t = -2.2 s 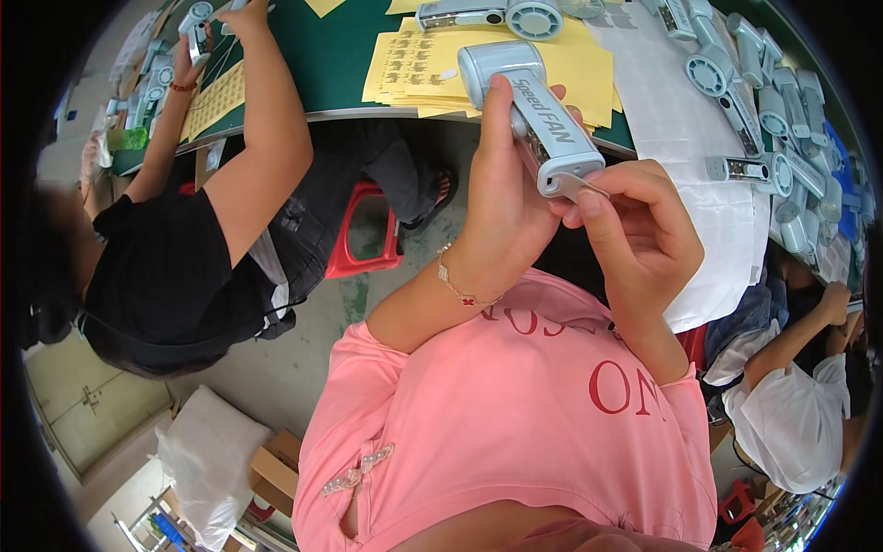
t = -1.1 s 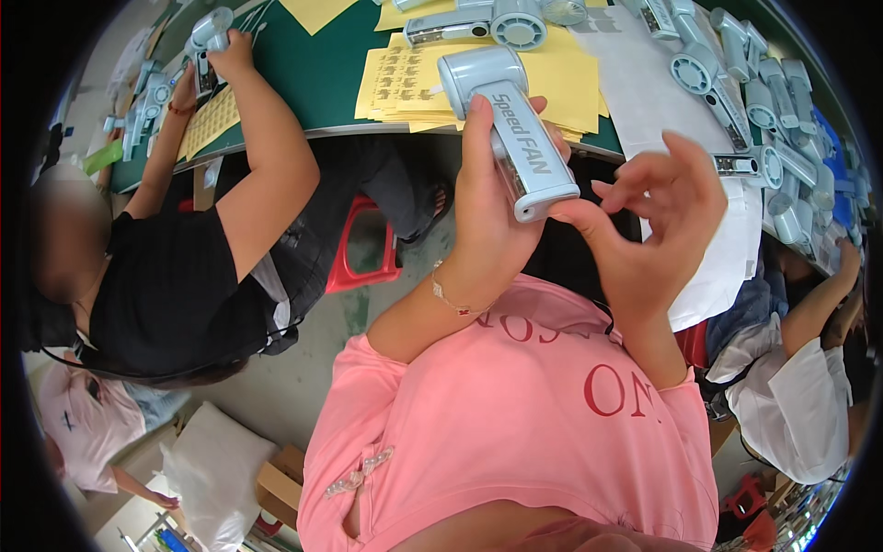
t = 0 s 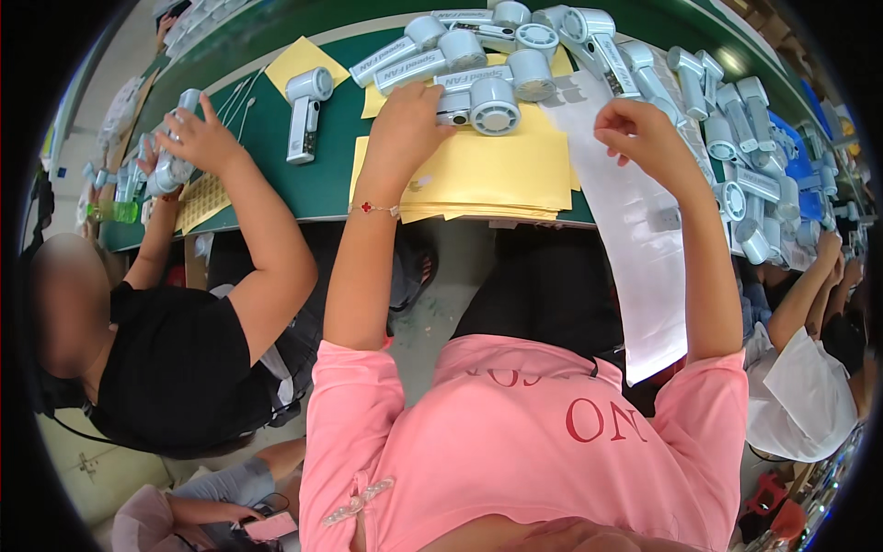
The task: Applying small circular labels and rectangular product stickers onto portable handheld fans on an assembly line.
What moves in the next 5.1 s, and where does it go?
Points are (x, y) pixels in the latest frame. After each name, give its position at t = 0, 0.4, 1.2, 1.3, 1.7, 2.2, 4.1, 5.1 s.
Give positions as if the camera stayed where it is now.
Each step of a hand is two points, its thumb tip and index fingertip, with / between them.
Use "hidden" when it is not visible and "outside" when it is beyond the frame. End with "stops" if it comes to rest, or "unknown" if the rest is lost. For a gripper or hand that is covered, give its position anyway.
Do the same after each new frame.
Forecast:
light blue handheld fan: (469, 106) (403, 90) (458, 154) (456, 163) (441, 178) (464, 195) (501, 223) (501, 224)
small grey oval sticker: hidden hidden hidden hidden (591, 81) (568, 297) (521, 289) (518, 284)
left hand: (447, 122)/(439, 83) (418, 95)/(418, 87) (478, 161)/(458, 139) (477, 167)/(466, 148) (465, 171)/(468, 166) (452, 163)/(482, 165) (491, 188)/(525, 193) (494, 190)/(523, 194)
right hand: (605, 133)/(606, 134) (573, 97)/(567, 89) (578, 98)/(566, 93) (580, 99)/(568, 95) (607, 95)/(603, 81) (579, 298)/(577, 285) (531, 295)/(537, 284) (532, 291)/(540, 280)

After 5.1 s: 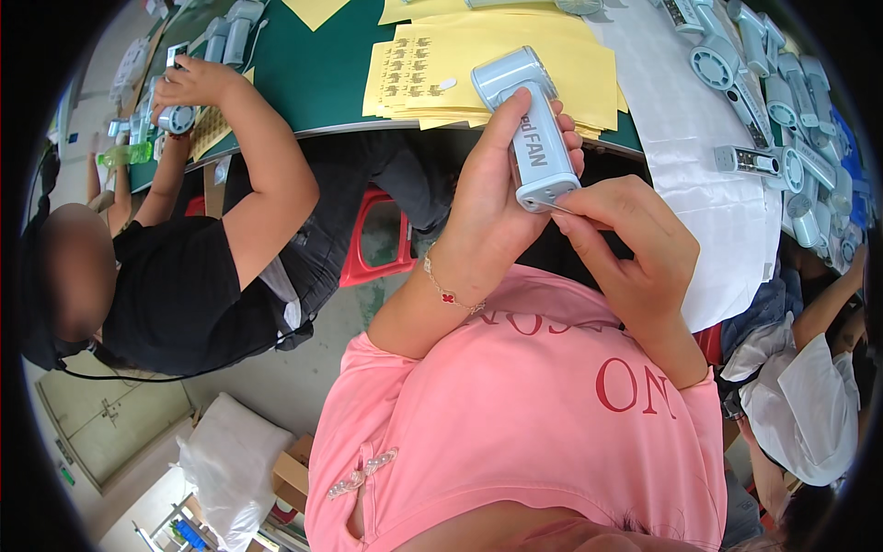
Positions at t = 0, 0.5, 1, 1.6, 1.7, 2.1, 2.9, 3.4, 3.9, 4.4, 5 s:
light blue handheld fan: (530, 128) (532, 131) (535, 134) (533, 128) (522, 130) (360, 19) (310, 31) stops
light blue handheld fan: outside outside outside outside outside outside outside (482, 70) (471, 48) (432, 21) (491, 70)
small grey oval sticker: (546, 203) (547, 205) (552, 207) (568, 198) (555, 204) hidden hidden hidden hidden hidden hidden
small grey oval sticker: hidden hidden hidden hidden hidden hidden hidden hidden hidden (596, 6) (558, 165)
left hand: (525, 94)/(560, 105) (525, 96)/(561, 109) (524, 98)/(557, 112) (518, 97)/(550, 107) (513, 98)/(546, 107) (384, 15)/(379, 23) (452, 25)/(500, 44) (490, 51)/(522, 61) (421, 23)/(510, 33) outside/(481, 10) (465, 37)/(518, 43)
right hand: (563, 214)/(574, 200) (567, 215)/(575, 198) (571, 214)/(580, 203) (571, 206)/(611, 170) (570, 203)/(628, 146) (633, 111)/(616, 116) (571, 12)/outside (619, 29)/(616, 16) (605, 22)/(593, 11) (617, 24)/(602, 8) (579, 177)/(579, 158)

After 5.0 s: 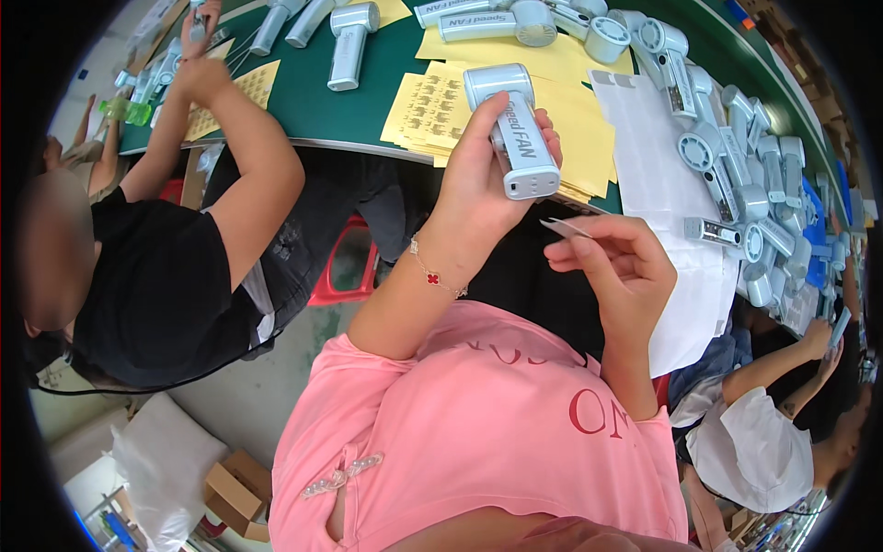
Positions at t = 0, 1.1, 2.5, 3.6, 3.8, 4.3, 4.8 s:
light blue handheld fan: (515, 131) (533, 153) (536, 160) (383, 45) (374, 46) (363, 53) (363, 53)
light blue handheld fan: (497, 23) (497, 23) (497, 23) (495, 23) (492, 24) (524, 67) (508, 119)
left hand: (500, 96)/(541, 111) (522, 114)/(563, 134) (526, 125)/(565, 142) (396, 61)/(367, 57) (390, 61)/(356, 50) (480, 46)/(531, 74) (492, 85)/(525, 113)
right hand: (577, 240)/(580, 224) (564, 230)/(567, 217) (564, 232)/(573, 228) (518, 28)/(514, 15) (476, 32)/(467, 22) (537, 101)/(503, 62) (615, 81)/(611, 80)

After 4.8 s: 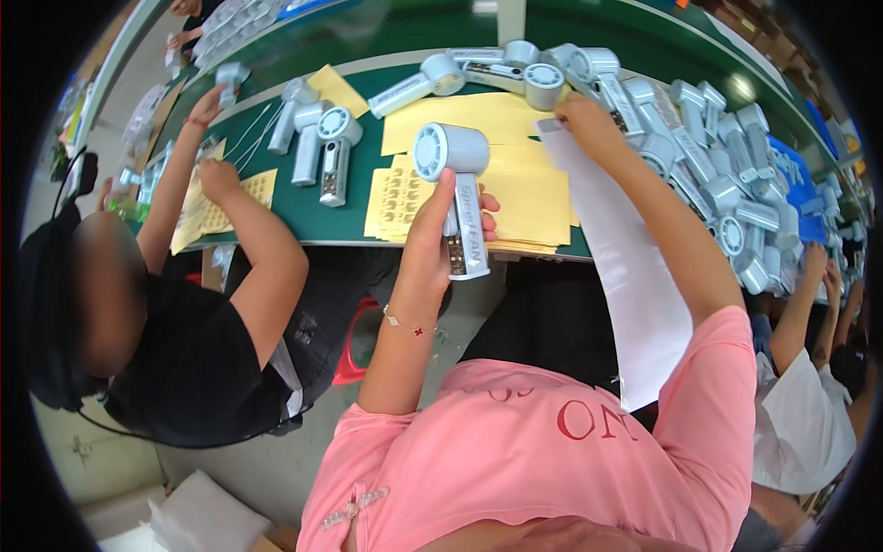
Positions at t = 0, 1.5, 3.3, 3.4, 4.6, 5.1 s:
light blue handheld fan: (461, 197) (450, 200) hidden hidden (425, 180) (359, 128)
small grey oval sticker: (550, 124) (566, 296) (495, 287) (495, 288) hidden hidden
left hand: (443, 169)/(481, 184) (418, 170)/(468, 173) unknown
right hand: (568, 121)/(565, 120) (577, 298)/(575, 284) (509, 297)/(515, 283) (509, 297)/(515, 283) (568, 205)/(562, 192) (426, 91)/(407, 67)

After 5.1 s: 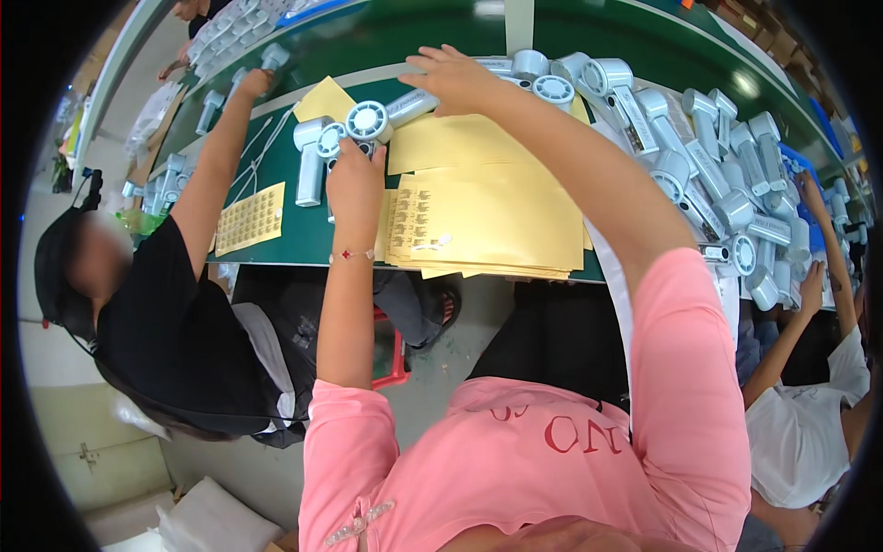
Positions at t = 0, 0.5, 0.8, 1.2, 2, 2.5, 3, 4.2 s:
light blue handheld fan: (364, 141) (374, 142) (369, 160) stops
light blue handheld fan: (429, 95) (464, 56) (538, 273) (510, 266) (459, 270) (465, 271) (445, 261) (441, 265)
left hand: (385, 149)/(353, 148) (382, 152)/(365, 130) (459, 195)/(559, 226) (500, 249)/(523, 238) (467, 260)/(488, 245) (469, 260)/(497, 245) (460, 240)/(488, 233) (462, 245)/(490, 238)
right hand: (433, 101)/(412, 77) (509, 64)/(489, 29) (573, 228)/(554, 208) (592, 147)/(588, 142) (568, 140)/(556, 132) (576, 139)/(561, 134) (574, 135)/(574, 132) (580, 129)/(581, 124)

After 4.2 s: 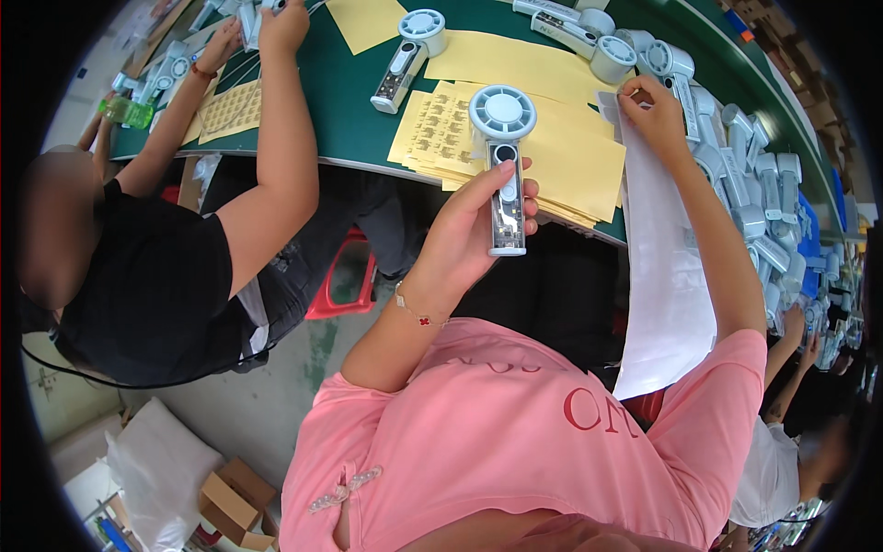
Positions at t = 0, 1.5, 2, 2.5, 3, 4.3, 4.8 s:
light blue handheld fan: (505, 167) (487, 167) (472, 164) (510, 156) (529, 186) hidden (539, 190)
small grey oval sticker: (608, 101) (608, 101) (600, 75) (631, 288) (565, 270) (555, 263) (552, 259)
left hand: (502, 163)/(528, 165) (484, 154)/(513, 160) (460, 153)/(500, 154) (492, 130)/(539, 139) (523, 144)/(555, 160) unknown
right hand: (623, 97)/(626, 93) (630, 99)/(630, 91) (603, 79)/(609, 72) (643, 311)/(654, 304) (581, 286)/(589, 264) (571, 279)/(581, 261) (569, 274)/(578, 261)

